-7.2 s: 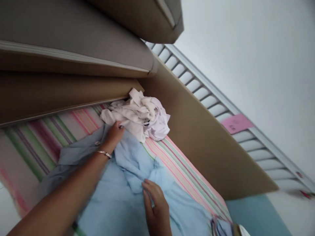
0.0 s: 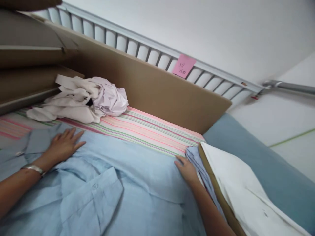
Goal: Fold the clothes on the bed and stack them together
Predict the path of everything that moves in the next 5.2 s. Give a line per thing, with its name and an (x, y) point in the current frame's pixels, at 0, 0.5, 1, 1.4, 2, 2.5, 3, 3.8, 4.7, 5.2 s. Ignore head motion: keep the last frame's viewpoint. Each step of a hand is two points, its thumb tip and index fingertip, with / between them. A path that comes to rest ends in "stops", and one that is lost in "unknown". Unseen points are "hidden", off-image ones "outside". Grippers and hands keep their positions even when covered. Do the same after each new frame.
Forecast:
light blue collared shirt: (108, 190) (113, 187) (110, 188) (110, 187) (118, 190) (120, 196) (124, 217) (125, 202) (116, 186) (118, 184)
left hand: (82, 142)/(82, 132) (81, 143)/(82, 133) (83, 139)/(82, 131) (88, 136)/(85, 127) (113, 150)/(116, 140) (77, 221)/(85, 192) (0, 115)/(20, 109) (118, 228)/(126, 197) (77, 134)/(71, 135) (63, 135)/(69, 136)
right hand: (175, 161)/(175, 155) (171, 162)/(169, 159) (173, 154)/(172, 156) (168, 152)/(168, 148) (170, 158)/(172, 152) (128, 208)/(125, 193) (143, 198)/(140, 182) (139, 201)/(129, 192) (172, 163)/(171, 158) (171, 163)/(174, 157)

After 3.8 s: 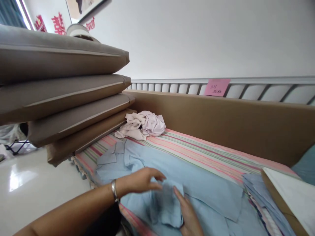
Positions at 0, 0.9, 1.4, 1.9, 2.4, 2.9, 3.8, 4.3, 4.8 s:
light blue collared shirt: (165, 184) (159, 186) (161, 184) (160, 184) (156, 185) (150, 184) (150, 185) (149, 182) (139, 174)
left hand: (161, 188)/(165, 179) (135, 146)/(132, 146) (129, 145)/(132, 146) (133, 143)/(133, 144) (160, 170)/(161, 160) (174, 179)/(175, 167) (215, 211)/(210, 192) (208, 194)/(207, 187) (168, 172)/(168, 182)
right hand: (174, 186)/(169, 186) (209, 176)/(211, 175) (211, 179)/(217, 177) (215, 184)/(224, 184) (229, 194)/(240, 194) (243, 214)/(258, 222) (254, 235)/outside (215, 189)/(214, 185) (161, 182)/(162, 174)

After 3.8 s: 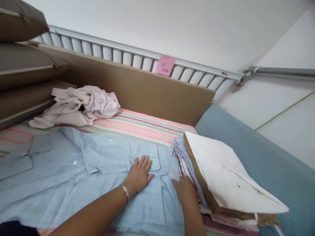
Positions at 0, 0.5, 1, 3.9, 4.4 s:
light blue collared shirt: (96, 178) (90, 179) (72, 176) (103, 181) (111, 178)
left hand: (155, 175)/(153, 161) (150, 166)/(151, 159) (116, 158)/(115, 170) (124, 212)/(137, 194) (103, 227)/(115, 198)
right hand: (175, 179)/(179, 176) (156, 161)/(156, 156) (105, 174)/(108, 163) unknown

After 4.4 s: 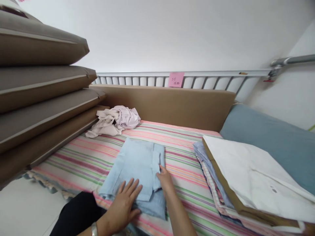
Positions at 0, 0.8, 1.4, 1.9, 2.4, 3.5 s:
light blue collared shirt: (138, 172) (137, 174) (138, 180) (160, 202) (154, 189) (145, 192)
left hand: (135, 209)/(142, 186) (125, 206)/(138, 190) (144, 200)/(147, 198) (157, 177)/(157, 166) (142, 159)/(140, 158) (111, 168)/(114, 170)

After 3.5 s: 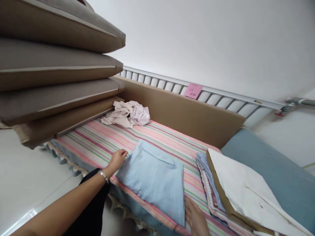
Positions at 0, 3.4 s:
light blue collared shirt: (154, 180) (243, 192)
left hand: (127, 154)/(128, 156) (244, 157)/(236, 155)
right hand: (186, 196)/(183, 194) (273, 215)/(263, 209)

